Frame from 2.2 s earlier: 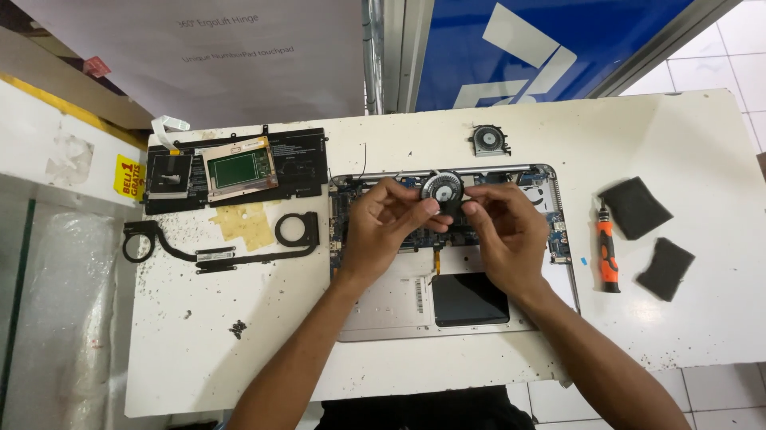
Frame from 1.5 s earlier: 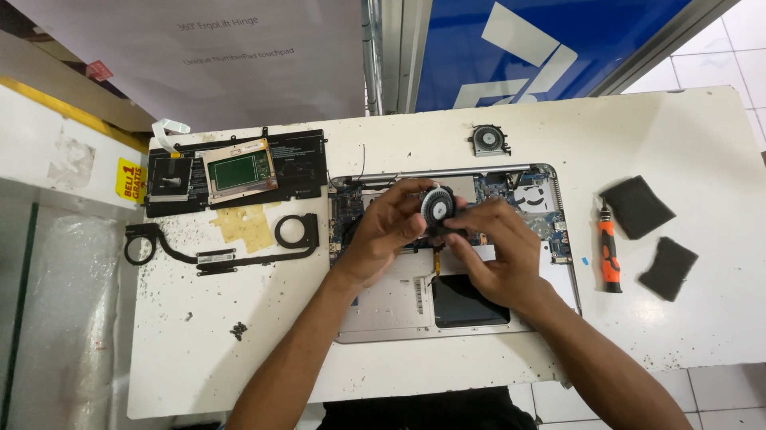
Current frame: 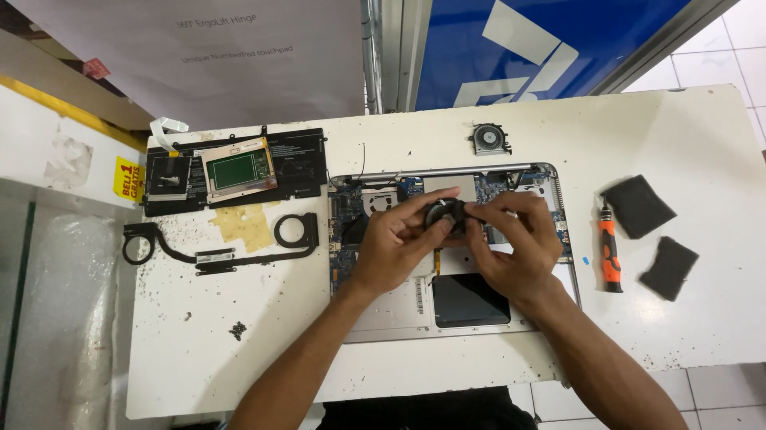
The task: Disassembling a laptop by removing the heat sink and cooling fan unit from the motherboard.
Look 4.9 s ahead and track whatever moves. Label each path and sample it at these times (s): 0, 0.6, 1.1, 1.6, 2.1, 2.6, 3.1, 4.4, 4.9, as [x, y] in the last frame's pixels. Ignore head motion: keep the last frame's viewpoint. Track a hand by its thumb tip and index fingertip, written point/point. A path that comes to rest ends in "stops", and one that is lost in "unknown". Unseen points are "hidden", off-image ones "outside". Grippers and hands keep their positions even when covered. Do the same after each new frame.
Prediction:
left hand: [448, 230]/[453, 191] [434, 221]/[444, 190] [441, 232]/[448, 191] [433, 225]/[443, 194] [433, 224]/[443, 191] [438, 230]/[445, 188] [425, 223]/[436, 190] [430, 223]/[438, 188] [432, 224]/[441, 189]
right hand: [474, 212]/[467, 210] [472, 209]/[459, 210] [459, 216]/[447, 220] [471, 211]/[454, 213] [459, 215]/[446, 215] [452, 216]/[442, 216] [456, 211]/[447, 210] stops

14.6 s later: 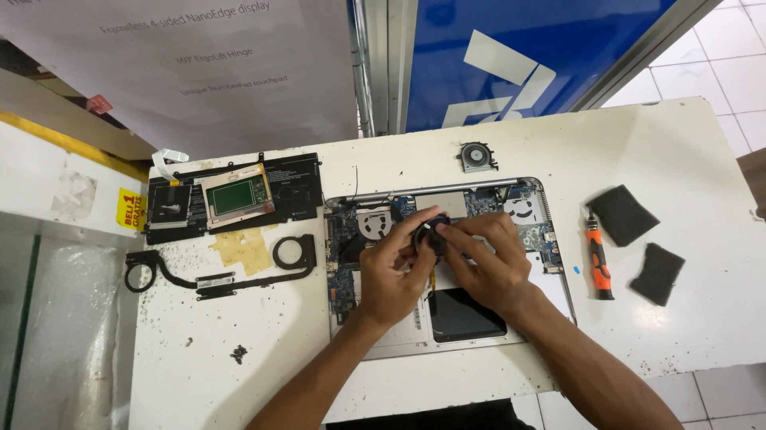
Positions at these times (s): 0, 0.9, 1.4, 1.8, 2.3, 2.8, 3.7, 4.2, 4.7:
right hand: [450, 230]/[440, 231] [449, 230]/[441, 230] [451, 231]/[442, 229] [450, 232]/[439, 230] [449, 230]/[439, 231] [452, 228]/[440, 229] [449, 229]/[441, 229] [443, 234]/[438, 232] [437, 237]/[435, 232]

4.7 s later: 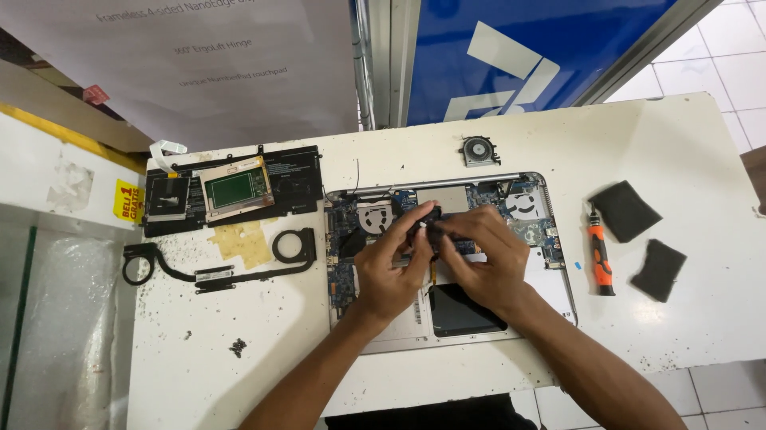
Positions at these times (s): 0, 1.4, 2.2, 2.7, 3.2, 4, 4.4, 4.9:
right hand: [438, 231]/[437, 225] [449, 222]/[438, 223] [453, 225]/[436, 228] [460, 219]/[445, 225] [453, 221]/[438, 229] [453, 220]/[438, 230] [460, 215]/[443, 224] [457, 214]/[443, 223]

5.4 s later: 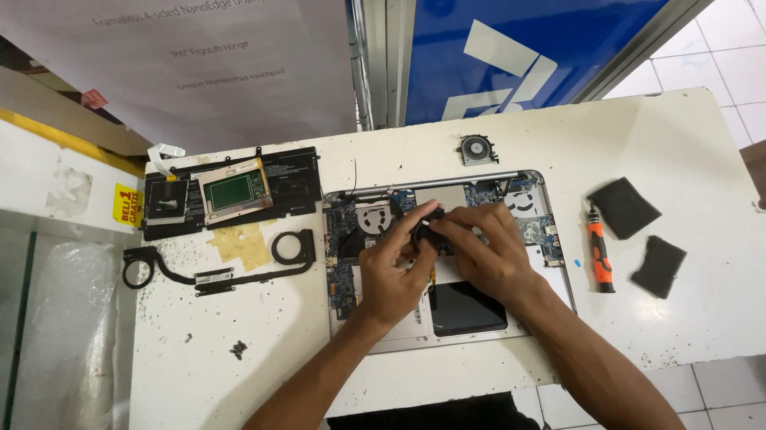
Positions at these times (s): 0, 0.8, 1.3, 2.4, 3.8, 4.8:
small black laptop cooling fan: [430, 228] [428, 228] [429, 227] [415, 218] [429, 224] [427, 227]
left hand: [422, 242]/[429, 208] [423, 240]/[426, 204] [423, 242]/[424, 207] [411, 229]/[411, 195] [423, 236]/[431, 201] [425, 238]/[432, 204]

